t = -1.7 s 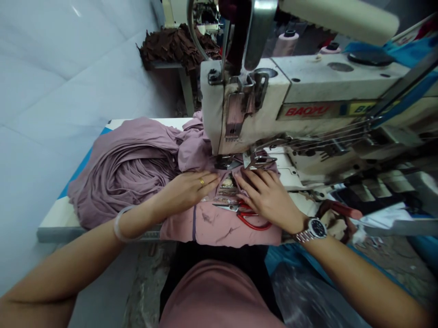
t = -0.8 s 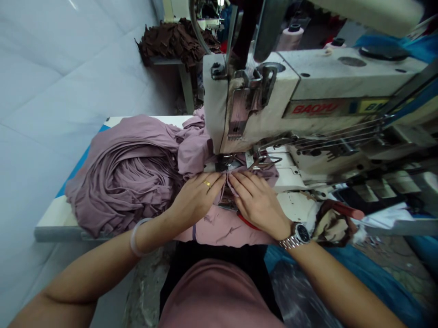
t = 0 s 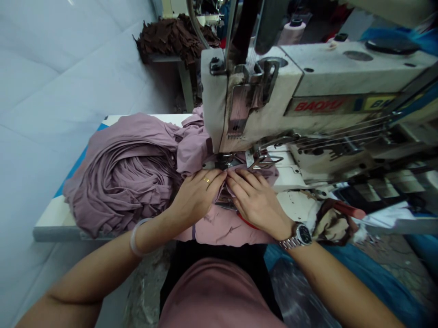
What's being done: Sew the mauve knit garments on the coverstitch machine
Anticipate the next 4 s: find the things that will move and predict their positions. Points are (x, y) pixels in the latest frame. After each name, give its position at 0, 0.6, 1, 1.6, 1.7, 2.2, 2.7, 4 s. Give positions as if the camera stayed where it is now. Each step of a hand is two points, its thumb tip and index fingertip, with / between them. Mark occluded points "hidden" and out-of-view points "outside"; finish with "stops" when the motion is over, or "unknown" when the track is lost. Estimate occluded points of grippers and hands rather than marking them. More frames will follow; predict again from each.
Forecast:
mauve knit garment: (222, 171) (220, 170) (220, 170) (219, 168) (220, 169) (218, 166) (217, 165) (204, 156)
left hand: (213, 188)/(225, 175) (213, 186)/(224, 173) (215, 187)/(222, 173) (215, 186)/(223, 175) (216, 188)/(223, 180) (220, 188)/(222, 179) (219, 190)/(222, 181) (222, 186)/(222, 173)
right hand: (232, 194)/(227, 179) (229, 191)/(226, 173) (227, 190)/(224, 173) (229, 189)/(223, 177) (231, 191)/(224, 183) (229, 188)/(223, 177) (232, 180)/(228, 177) (232, 183)/(223, 172)

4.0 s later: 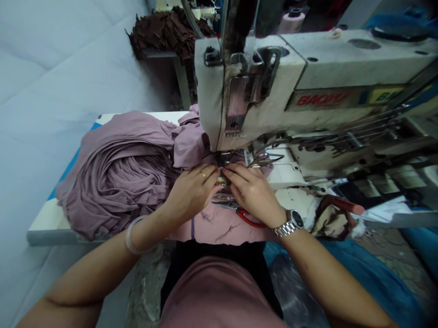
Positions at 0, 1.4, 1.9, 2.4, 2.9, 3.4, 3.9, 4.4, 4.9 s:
mauve knit garment: hidden hidden (181, 150) (198, 156) (220, 181) (222, 178) (221, 177) (220, 175) (219, 172)

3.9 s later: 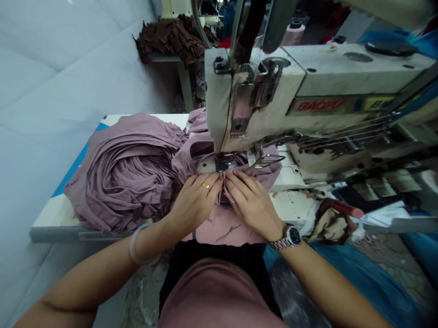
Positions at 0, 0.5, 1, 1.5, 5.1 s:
mauve knit garment: (223, 178) (222, 176) (221, 172) (217, 164) hidden
left hand: (215, 193)/(223, 178) (213, 191)/(222, 176) (215, 188)/(223, 176) (219, 187)/(222, 179) (140, 153)/(137, 160)
right hand: (229, 194)/(225, 181) (227, 193)/(224, 176) (230, 188)/(224, 177) (228, 184)/(222, 177) (319, 180)/(308, 181)

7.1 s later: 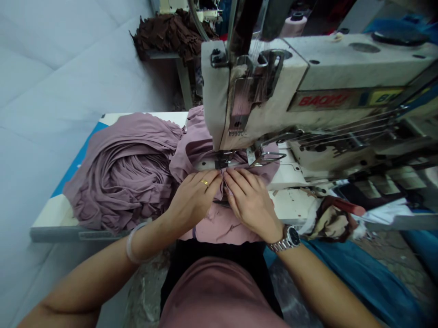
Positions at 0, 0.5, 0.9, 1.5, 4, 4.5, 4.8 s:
mauve knit garment: (222, 175) (222, 174) (222, 173) (215, 164) hidden hidden hidden
mauve knit garment: hidden hidden hidden hidden (155, 130) (187, 139) (184, 152)
left hand: (214, 190)/(222, 176) (213, 188)/(224, 174) (214, 187)/(223, 173) (217, 188)/(223, 181) (170, 131)/(172, 131) (169, 150)/(180, 134) unknown

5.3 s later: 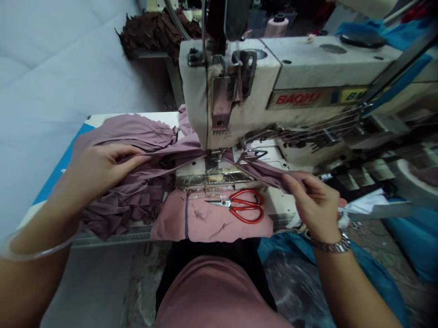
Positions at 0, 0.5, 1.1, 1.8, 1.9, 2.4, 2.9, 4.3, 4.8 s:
mauve knit garment: (192, 153) (188, 147) (211, 177) (213, 177) (213, 177) (213, 175) (213, 173) (208, 160) (206, 159)
left hand: (148, 159)/(146, 158) (142, 145)/(159, 132) (200, 191)/(213, 175) (206, 193)/(219, 178) (205, 194)/(215, 176) (207, 191)/(213, 176) (205, 192)/(214, 176) (210, 182)/(212, 171) (210, 179)/(211, 169)

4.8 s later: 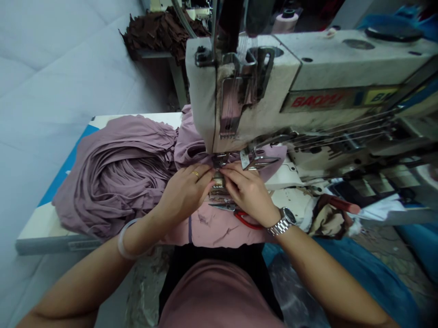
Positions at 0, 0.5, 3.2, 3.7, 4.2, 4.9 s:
left hand: (215, 183)/(216, 173) (214, 182)/(216, 173) (178, 177)/(190, 159) (205, 193)/(214, 182) (209, 198)/(220, 184) (210, 194)/(220, 179)
right hand: (226, 179)/(219, 172) (224, 175)/(219, 172) (244, 198)/(241, 185) (245, 192)/(235, 177) (235, 196)/(228, 180) (234, 194)/(226, 176)

